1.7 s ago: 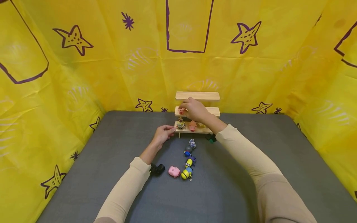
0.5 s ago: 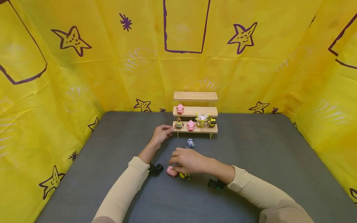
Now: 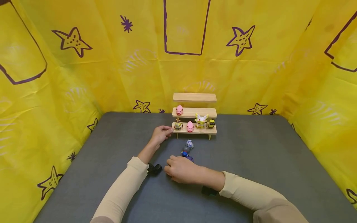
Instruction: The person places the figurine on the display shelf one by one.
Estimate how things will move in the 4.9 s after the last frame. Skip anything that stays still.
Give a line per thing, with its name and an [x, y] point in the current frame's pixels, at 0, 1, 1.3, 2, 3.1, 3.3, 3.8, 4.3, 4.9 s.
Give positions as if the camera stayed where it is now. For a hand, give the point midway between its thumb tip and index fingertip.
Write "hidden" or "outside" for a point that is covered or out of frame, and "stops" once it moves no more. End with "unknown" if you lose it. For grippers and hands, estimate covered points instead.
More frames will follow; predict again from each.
pink pig figurine: hidden hidden hidden [178, 166] [181, 153] [182, 146] [188, 128] [192, 116] [191, 110]
right hand: [168, 175] [175, 168] [176, 167] [177, 167] [177, 156] [178, 149] [184, 131] [188, 118] [187, 111]

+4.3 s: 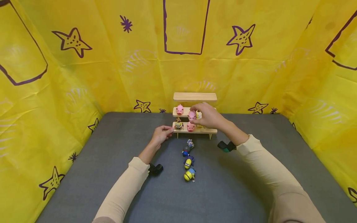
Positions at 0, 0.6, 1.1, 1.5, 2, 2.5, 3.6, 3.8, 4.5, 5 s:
right hand: [189, 118] [187, 111] [186, 110] [186, 110] [187, 110] [188, 110] [191, 145] [191, 147] [189, 147] [189, 148]

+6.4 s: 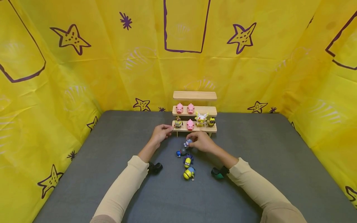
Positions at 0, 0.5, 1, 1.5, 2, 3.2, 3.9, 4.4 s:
light blue figurine: [187, 143] [191, 132] [198, 119] [203, 107] [203, 103] [201, 106] [197, 107] [196, 106]
right hand: [185, 143] [188, 134] [194, 120] [201, 106] [201, 100] [198, 107] [197, 103] [194, 107]

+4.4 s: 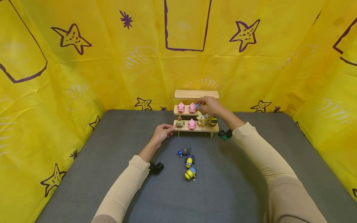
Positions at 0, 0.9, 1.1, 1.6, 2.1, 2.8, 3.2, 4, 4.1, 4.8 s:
light blue figurine: [198, 106] [204, 106] [205, 106] [202, 106] stops
right hand: [195, 106] [201, 107] [202, 106] [200, 106] [200, 104] [197, 119] [189, 140] [184, 152] [184, 152] [180, 151]

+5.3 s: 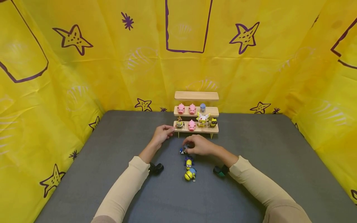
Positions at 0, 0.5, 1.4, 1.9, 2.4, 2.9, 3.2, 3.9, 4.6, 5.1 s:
dark gray and blue figurine: [184, 149] [187, 145] [192, 130] [198, 121] [205, 112] [211, 104] [213, 104] [213, 106] stops
right hand: [182, 149] [184, 145] [190, 130] [196, 120] [203, 110] [209, 103] [211, 102] [210, 105] [210, 104] [213, 101]

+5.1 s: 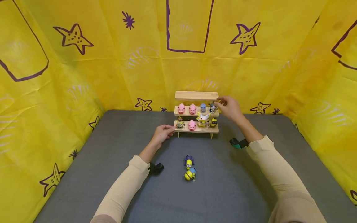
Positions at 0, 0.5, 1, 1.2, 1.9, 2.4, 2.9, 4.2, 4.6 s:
minion figurine in dark outfit: [189, 162] [189, 162] [189, 162] [189, 162] [188, 163] [189, 164] [193, 164] [197, 147] [198, 122]
right hand: [214, 102] [208, 111] [197, 129] [191, 138] [184, 161] [187, 165] [193, 167] [194, 150] [194, 124]

